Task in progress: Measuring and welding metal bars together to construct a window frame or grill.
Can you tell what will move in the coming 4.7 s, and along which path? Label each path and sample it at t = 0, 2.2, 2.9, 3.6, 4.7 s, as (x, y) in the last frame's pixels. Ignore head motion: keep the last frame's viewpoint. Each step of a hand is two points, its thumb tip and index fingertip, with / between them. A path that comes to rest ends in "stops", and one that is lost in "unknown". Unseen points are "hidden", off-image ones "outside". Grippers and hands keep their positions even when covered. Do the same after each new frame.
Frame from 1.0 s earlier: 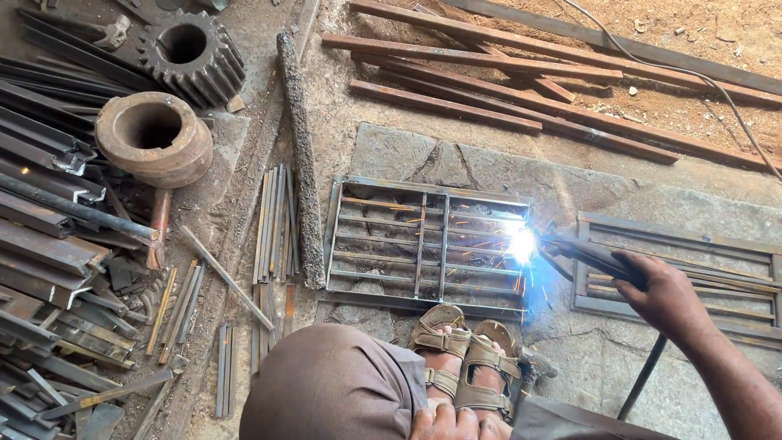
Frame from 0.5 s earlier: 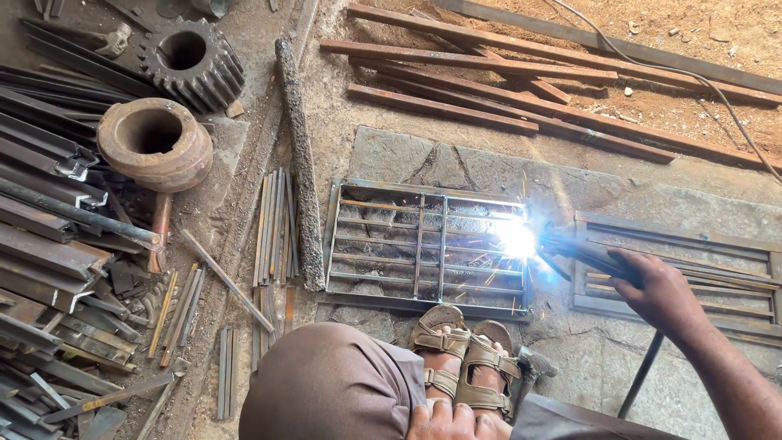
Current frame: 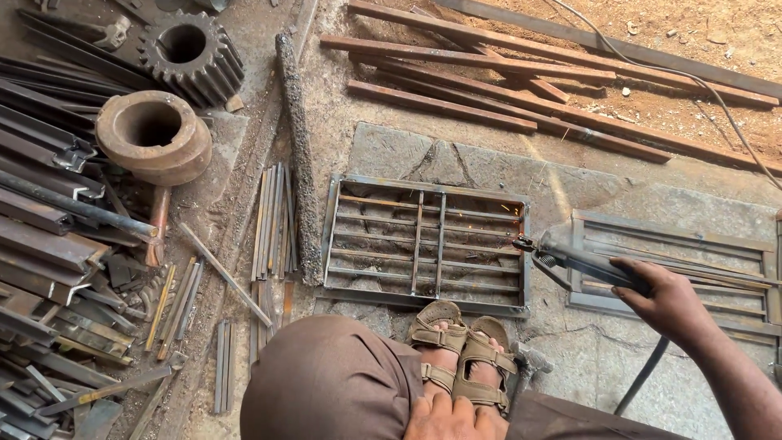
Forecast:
black welding electrode holder: (589, 266) (587, 279) (587, 283) (585, 282) (578, 272)
right hand: (617, 292)/(614, 263) (613, 303)/(613, 271) (611, 308)/(607, 278) (612, 306)/(607, 275) (612, 293)/(611, 304)

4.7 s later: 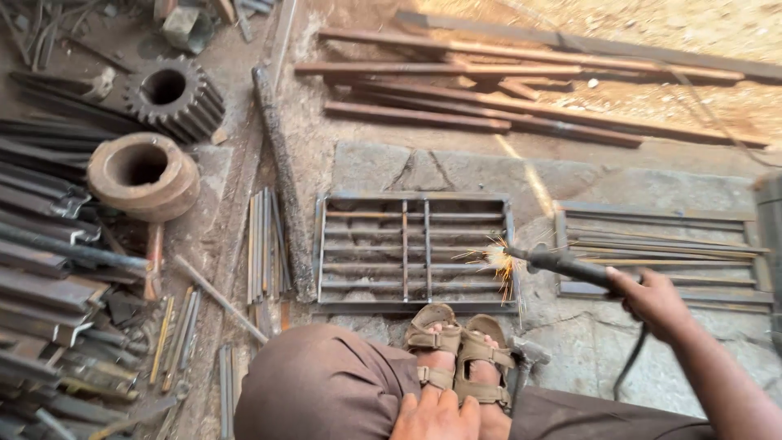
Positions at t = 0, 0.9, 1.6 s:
black welding electrode holder: (569, 265) (513, 324) (589, 377)
left hand: (469, 422)/(459, 413) (596, 390)/(548, 330) outside/(486, 378)
right hand: (603, 282)/(605, 294) (573, 387)/(543, 342) (618, 383)/(572, 346)

